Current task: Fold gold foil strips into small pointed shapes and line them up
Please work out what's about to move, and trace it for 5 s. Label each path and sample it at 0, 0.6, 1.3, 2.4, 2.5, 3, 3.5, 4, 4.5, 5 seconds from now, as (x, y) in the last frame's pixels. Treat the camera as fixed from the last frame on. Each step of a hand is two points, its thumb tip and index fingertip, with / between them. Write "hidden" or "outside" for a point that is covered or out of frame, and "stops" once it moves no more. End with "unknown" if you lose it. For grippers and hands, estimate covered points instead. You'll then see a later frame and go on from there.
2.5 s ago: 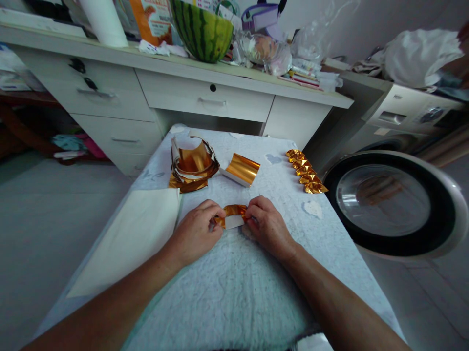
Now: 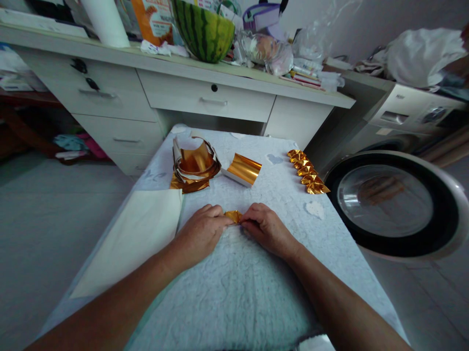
left hand: (224, 226)/(234, 229) (223, 222)/(221, 227) (221, 221)/(221, 221) (226, 216)/(225, 224) (226, 216)/(225, 224) (227, 216)/(223, 226) (228, 218)/(230, 218) (224, 224)/(223, 230) (226, 224)/(231, 228) (235, 228)/(229, 226)
right hand: (243, 224)/(239, 227) (243, 219)/(242, 224) (243, 219)/(243, 222) (247, 216)/(249, 218) (247, 215)/(250, 217) (245, 215)/(244, 219) (248, 216)/(244, 220) (245, 218)/(244, 223) (247, 215)/(242, 219) (240, 223)/(238, 223)

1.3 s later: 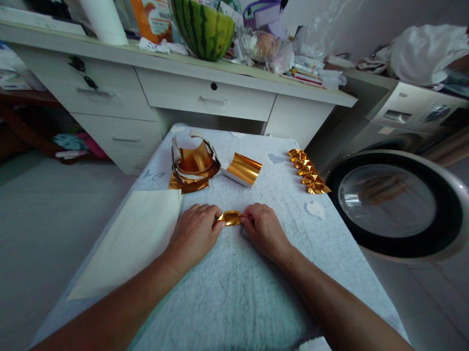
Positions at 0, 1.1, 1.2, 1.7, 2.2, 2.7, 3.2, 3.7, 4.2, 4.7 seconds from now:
left hand: (221, 222)/(220, 221) (226, 216)/(225, 224) (226, 216)/(224, 225) (227, 216)/(223, 226) (228, 218)/(230, 218) (224, 225)/(223, 230) (226, 225)/(231, 228) (235, 229)/(230, 227) (225, 224)/(230, 228) (221, 228)/(227, 229)
right hand: (243, 219)/(243, 222) (247, 216)/(249, 218) (247, 216)/(251, 217) (245, 215)/(245, 219) (248, 216)/(245, 221) (245, 218)/(244, 223) (247, 216)/(243, 219) (241, 223)/(239, 223) (233, 224)/(240, 222) (228, 224)/(238, 220)

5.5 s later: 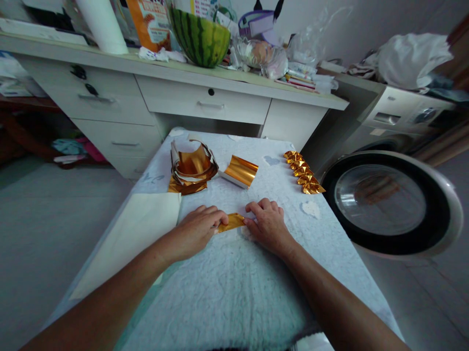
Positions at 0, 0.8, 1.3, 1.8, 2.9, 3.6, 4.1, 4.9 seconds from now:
left hand: (215, 228)/(226, 228) (224, 235)/(225, 227) (223, 224)/(227, 221) (223, 216)/(227, 218) (220, 215)/(226, 217) (221, 215)/(229, 217) (222, 218)/(230, 218) (216, 219)/(222, 216)
right hand: (246, 220)/(246, 211) (248, 227)/(245, 219) (248, 225)/(240, 221) (246, 219)/(243, 221) (245, 219)/(243, 222) (244, 219)/(240, 222) (245, 219)/(241, 222) (238, 228)/(235, 217)

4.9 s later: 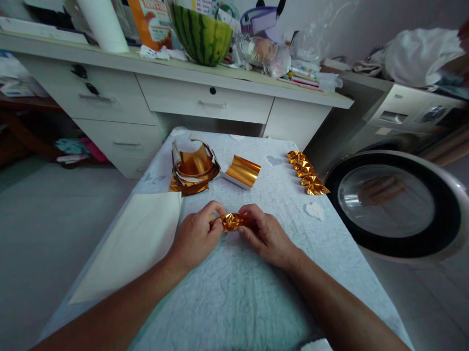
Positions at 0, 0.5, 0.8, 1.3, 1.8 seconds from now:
small gold foil piece: (233, 222) (239, 226) (242, 222) (243, 229) (244, 233)
left hand: (218, 221)/(224, 218) (227, 214)/(230, 224) (230, 219)/(231, 222) (231, 226)/(225, 231) (233, 230)/(228, 231)
right hand: (240, 231)/(237, 219) (252, 222)/(251, 221) (256, 220)/(255, 218) (259, 232)/(255, 226) (257, 237)/(257, 229)

